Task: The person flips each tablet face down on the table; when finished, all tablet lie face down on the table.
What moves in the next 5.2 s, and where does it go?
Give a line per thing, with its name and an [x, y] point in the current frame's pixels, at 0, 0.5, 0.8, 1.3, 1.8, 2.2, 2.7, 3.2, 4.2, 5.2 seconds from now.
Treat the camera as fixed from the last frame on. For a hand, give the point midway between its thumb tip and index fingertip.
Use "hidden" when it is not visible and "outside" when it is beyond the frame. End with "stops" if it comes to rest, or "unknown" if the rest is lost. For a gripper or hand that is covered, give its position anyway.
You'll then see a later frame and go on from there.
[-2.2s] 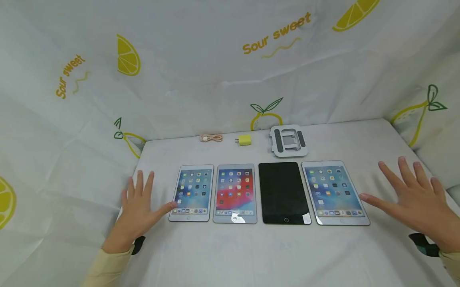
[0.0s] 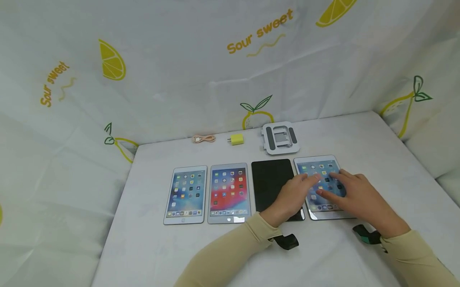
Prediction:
large gold tablet with white bezel: [323, 187] [323, 184] [318, 182] [315, 181] [312, 180] [310, 180] [309, 180] [312, 181] [328, 184] [328, 186]
left hand: [319, 175] [312, 167] [309, 163] [311, 162] [312, 168] [309, 161] [310, 160] [314, 162] [320, 175] [318, 175]
right hand: [332, 183] [327, 181] [321, 179] [319, 177] [313, 176] [313, 176] [313, 176] [317, 174] [347, 175] [357, 183]

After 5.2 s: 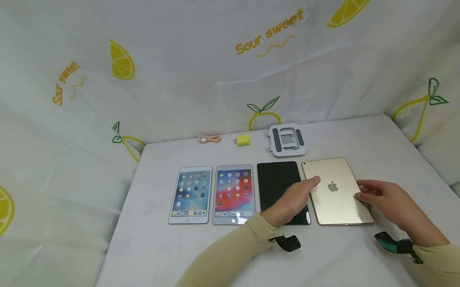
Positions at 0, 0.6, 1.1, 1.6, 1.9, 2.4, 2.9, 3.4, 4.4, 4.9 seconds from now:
space gray tablet with black screen: [282, 192] [282, 192] [282, 192] [282, 192] [280, 192] [279, 191] [278, 190] [276, 189] [271, 186] [269, 186]
left hand: [325, 179] [326, 181] [293, 176] [273, 180] [272, 179] [266, 173] [265, 172] [262, 169] [259, 165] [260, 164]
right hand: [366, 188] [360, 187] [312, 180] [288, 182] [287, 180] [285, 180] [283, 180] [280, 181] [272, 177] [270, 177]

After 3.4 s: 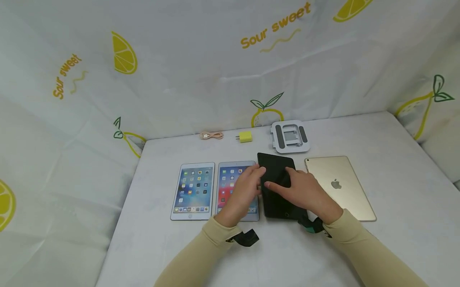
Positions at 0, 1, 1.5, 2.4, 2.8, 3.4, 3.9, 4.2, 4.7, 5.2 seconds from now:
space gray tablet with black screen: [280, 186] [275, 183] [274, 183] [270, 182] [269, 181] [269, 182] [280, 183] [287, 184] stops
left hand: [267, 166] [264, 161] [264, 160] [265, 160] [266, 160] [270, 160] [278, 172] stops
right hand: [284, 177] [276, 174] [274, 173] [271, 172] [270, 173] [272, 172] [288, 170] [302, 173] [312, 179] [313, 182]

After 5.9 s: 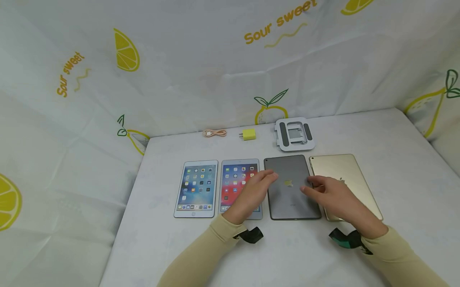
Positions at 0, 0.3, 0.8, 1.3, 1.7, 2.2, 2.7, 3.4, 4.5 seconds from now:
left hand: [281, 173] [281, 173] [269, 172] [236, 177] [235, 176] unknown
right hand: [312, 185] [309, 189] [293, 181] [250, 181] [247, 183] [247, 184] [245, 184] [242, 183] [238, 178]

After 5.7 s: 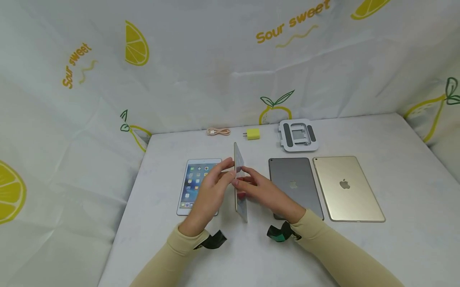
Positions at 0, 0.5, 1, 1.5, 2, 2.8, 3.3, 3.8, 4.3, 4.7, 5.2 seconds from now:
gold tablet with red wallpaper: [240, 182] [239, 182] [239, 182] [247, 182] [253, 184] [249, 185] [246, 186] stops
left hand: [239, 164] [239, 165] [240, 166] [244, 173] [245, 174] [240, 173] unknown
right hand: [241, 174] [241, 174] [242, 174] [257, 174] [267, 174] [270, 179] [270, 184] [264, 190] [264, 197] [260, 198] [215, 181]

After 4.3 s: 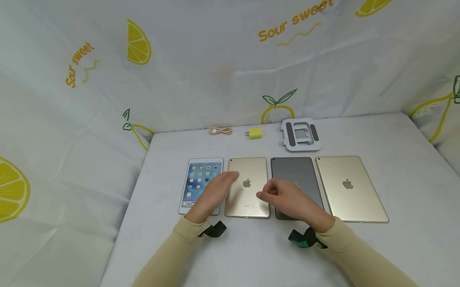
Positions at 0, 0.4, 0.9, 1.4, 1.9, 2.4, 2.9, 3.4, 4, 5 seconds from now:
small white tablet with blue wallpaper: [202, 186] [202, 186] [202, 186] [201, 186] [198, 185] [198, 182] [200, 178] stops
left hand: [242, 173] [241, 173] [198, 172] [194, 178] [187, 173] [186, 167] [193, 160] [198, 159] [199, 159] [203, 160]
right hand: [266, 197] [262, 197] [217, 180] [206, 185] [207, 182] [208, 176] [207, 174] [207, 171] stops

